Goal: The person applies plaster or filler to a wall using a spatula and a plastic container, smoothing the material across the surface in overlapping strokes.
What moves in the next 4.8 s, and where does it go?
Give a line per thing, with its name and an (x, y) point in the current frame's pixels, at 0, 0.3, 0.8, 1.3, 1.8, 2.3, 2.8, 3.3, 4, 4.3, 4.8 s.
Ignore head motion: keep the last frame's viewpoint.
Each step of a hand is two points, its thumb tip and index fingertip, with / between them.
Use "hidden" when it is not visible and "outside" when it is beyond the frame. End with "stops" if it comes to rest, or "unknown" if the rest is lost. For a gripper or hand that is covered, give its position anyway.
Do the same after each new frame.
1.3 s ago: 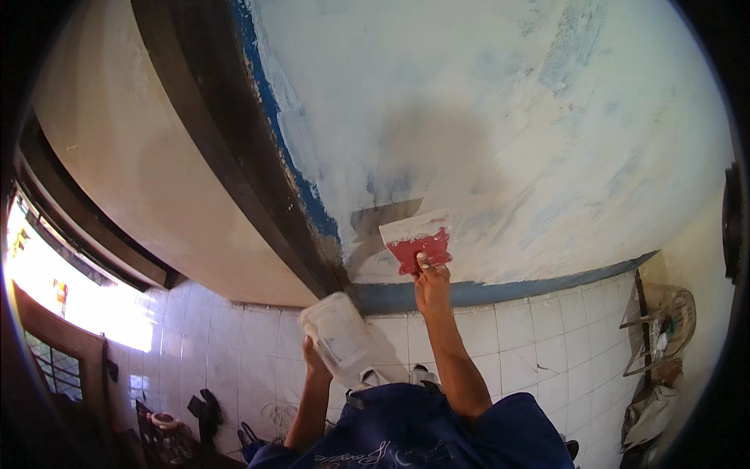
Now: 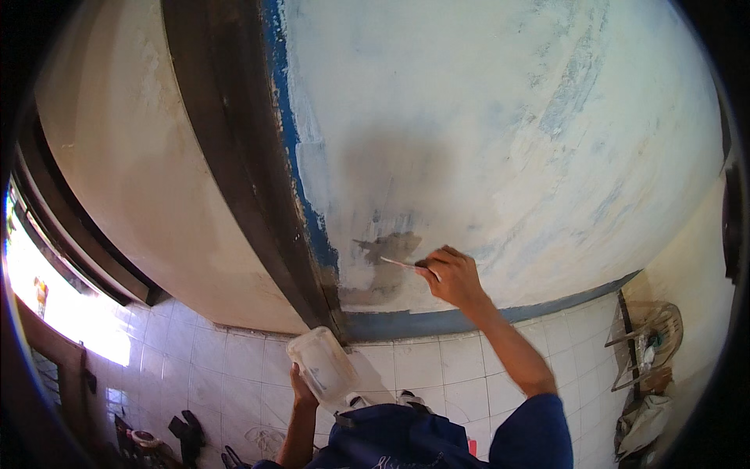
red plastic putty spatula: (402, 264) (390, 239) (393, 238) (437, 126) (400, 220) (482, 201) (498, 403) (599, 369) (632, 372) (649, 373) (665, 364)
translucent plastic container: (325, 368) (325, 372) (321, 370) (321, 368) (317, 367) (326, 360) (425, 365) (515, 373) (601, 335) (628, 331) (644, 340)
left hand: (293, 365)/(311, 350) (295, 371)/(314, 355) (290, 372)/(310, 355) (291, 367)/(312, 352) (286, 363)/(306, 349) (296, 356)/(320, 340) (403, 342)/(421, 345) (505, 353)/(512, 356) (596, 318)/(603, 327) (627, 316)/(630, 326) (645, 326)/(641, 335)
right hand: (422, 266)/(424, 264) (404, 237)/(413, 238) (406, 236)/(419, 232) (452, 158)/(431, 137) (404, 238)/(389, 223) (485, 246)/(479, 213) (502, 411)/(501, 414) (604, 377)/(601, 372) (638, 371)/(635, 366) (652, 374)/(651, 373) (669, 363)/(666, 363)

